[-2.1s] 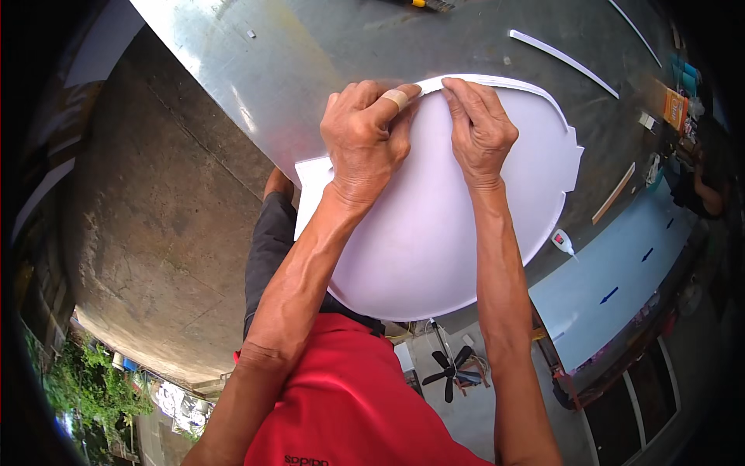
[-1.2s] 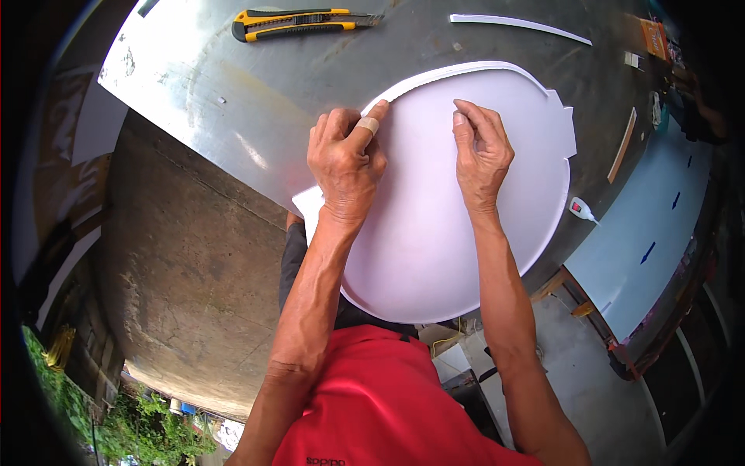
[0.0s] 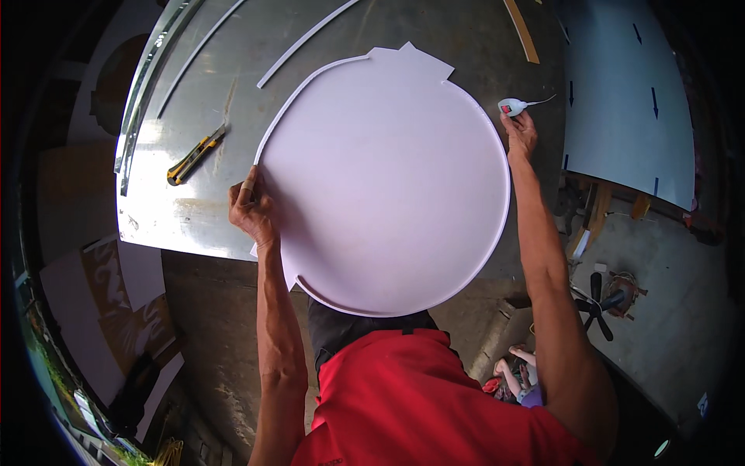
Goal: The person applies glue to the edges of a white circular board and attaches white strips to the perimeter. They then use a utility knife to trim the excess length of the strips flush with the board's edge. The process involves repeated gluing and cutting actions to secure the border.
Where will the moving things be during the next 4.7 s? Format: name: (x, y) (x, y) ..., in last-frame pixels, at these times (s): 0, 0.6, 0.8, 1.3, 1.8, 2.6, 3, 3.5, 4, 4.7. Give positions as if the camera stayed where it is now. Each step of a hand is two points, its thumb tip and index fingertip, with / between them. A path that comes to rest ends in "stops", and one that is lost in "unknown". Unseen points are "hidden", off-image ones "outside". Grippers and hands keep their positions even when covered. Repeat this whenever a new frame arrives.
small glue bottle with thin nozzle: (511, 107) (407, 127) (366, 138) (336, 139) (332, 135) (331, 136) (330, 134) (329, 133) (335, 129) (469, 113)
curved white border strip: (290, 100) (280, 112) (278, 119) (262, 149) (261, 149) (261, 149) (262, 146) (267, 136) (268, 133) (283, 110)
right hand: (501, 114)/(515, 106) (412, 135)/(412, 117) (373, 139)/(365, 122) (345, 139)/(334, 126) (341, 136)/(330, 123) (342, 138)/(329, 124) (340, 133)/(329, 121) (341, 129)/(329, 117) (346, 126)/(336, 112) (468, 115)/(473, 104)

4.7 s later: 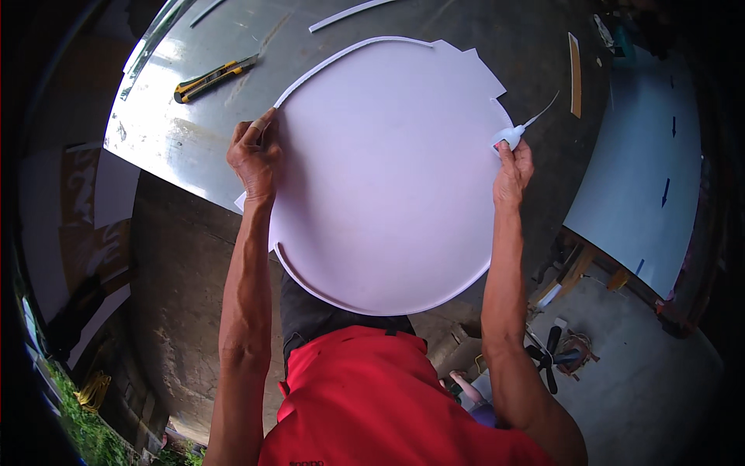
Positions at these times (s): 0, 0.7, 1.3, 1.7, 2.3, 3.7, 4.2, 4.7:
small glue bottle with thin nozzle: (508, 139) (540, 158) stops
curved white border strip: (326, 63) (329, 62) (322, 67) (308, 78) (289, 96) (280, 102) stops
left hand: (273, 123)/(271, 107) (278, 123)/(276, 107) (286, 133)/(284, 107) (280, 134)/(270, 122) (274, 152)/(267, 145) (278, 145)/(272, 152) stops
right hand: (504, 140)/(511, 131) (534, 161)/(545, 160) (294, 97)/(312, 111) (292, 102)/(313, 111) (291, 99)/(312, 110) (292, 116)/(277, 111) (292, 119)/(275, 116) (291, 122)/(273, 119)

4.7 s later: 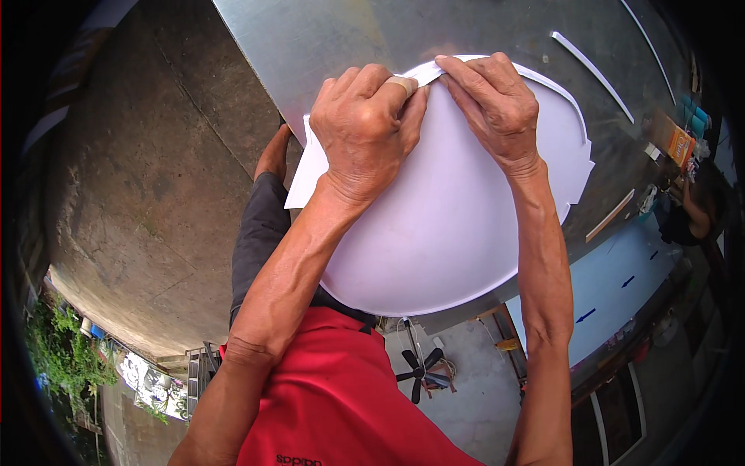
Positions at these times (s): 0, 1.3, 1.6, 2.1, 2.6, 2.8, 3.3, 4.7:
curved white border strip: (468, 57) (462, 58) (463, 59) (463, 60) (484, 61) stops
right hand: (449, 79)/(446, 63) (441, 81)/(439, 67) (442, 80)/(438, 66) (441, 81)/(438, 68) (452, 103)/(459, 86) (446, 101)/(452, 83) (443, 91)/(449, 65) (436, 81)/(434, 62)

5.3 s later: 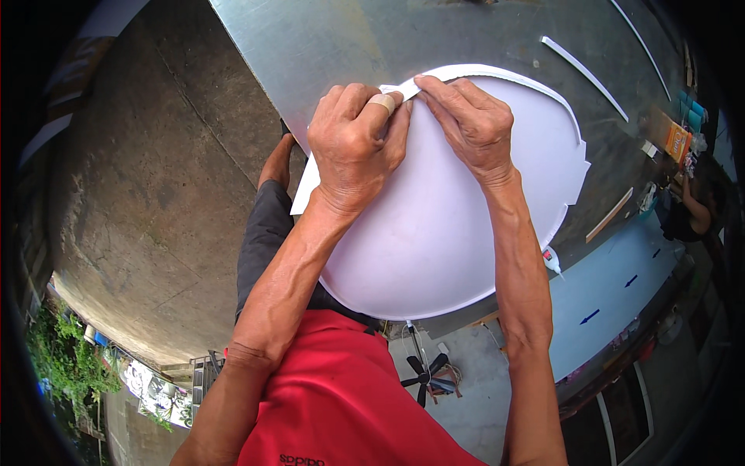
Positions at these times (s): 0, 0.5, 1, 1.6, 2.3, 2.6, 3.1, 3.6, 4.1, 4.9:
curved white border strip: (475, 70) (475, 70) (474, 70) (472, 70) (468, 70) (467, 70) (468, 71) (475, 70) (475, 70) (494, 71)

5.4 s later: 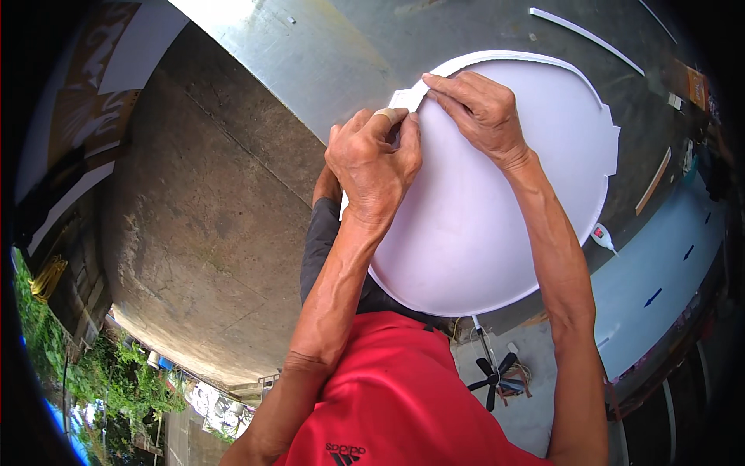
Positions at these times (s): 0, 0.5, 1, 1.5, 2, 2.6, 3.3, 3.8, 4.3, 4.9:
small glue bottle with thin nozzle: (602, 236) (602, 236) (602, 236) (602, 236) (602, 236) (602, 236) (602, 236) (600, 234) (610, 244) (564, 180)
curved white border strip: (490, 55) (488, 56) (490, 56) (498, 55) (492, 56) (499, 56) (512, 50) (515, 47) (489, 56) (497, 54)
left hand: (409, 121)/(402, 115) (414, 110)/(401, 106) (413, 109)/(403, 105) (410, 109)/(406, 88) (413, 117)/(415, 96) (411, 118)/(422, 91) (398, 102)/(392, 74) (397, 97)/(391, 70) (410, 115)/(410, 86) (411, 115)/(407, 86)
right hand: (434, 96)/(428, 77) (437, 95)/(429, 78) (438, 94)/(432, 74) (451, 108)/(453, 96) (439, 113)/(440, 96) (436, 114)/(436, 95) (574, 253)/(580, 262) (585, 228)/(595, 230) (607, 245)/(606, 240) (551, 194)/(549, 176)

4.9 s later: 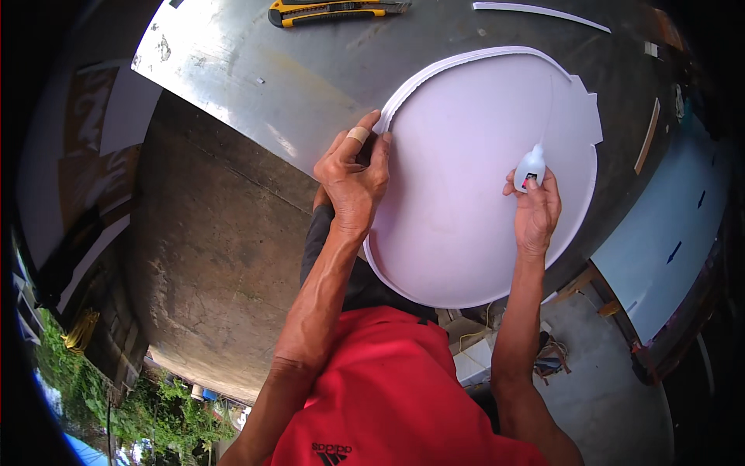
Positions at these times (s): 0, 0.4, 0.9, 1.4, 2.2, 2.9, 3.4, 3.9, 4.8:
small glue bottle with thin nozzle: (531, 170) (536, 171) (537, 149) (522, 151) (511, 148) (502, 137) stops
curved white border strip: (451, 61) (456, 57) (453, 58) (443, 67) (446, 64) (446, 61) (435, 70) (433, 70) (446, 64)
right hand: (533, 180)/(530, 162) (527, 169)/(530, 151) (531, 150)/(537, 124) (521, 154)/(527, 133) (511, 147)/(512, 128) (497, 138)/(500, 117) (504, 141)/(504, 123) (504, 141)/(504, 123) (500, 136)/(501, 117)

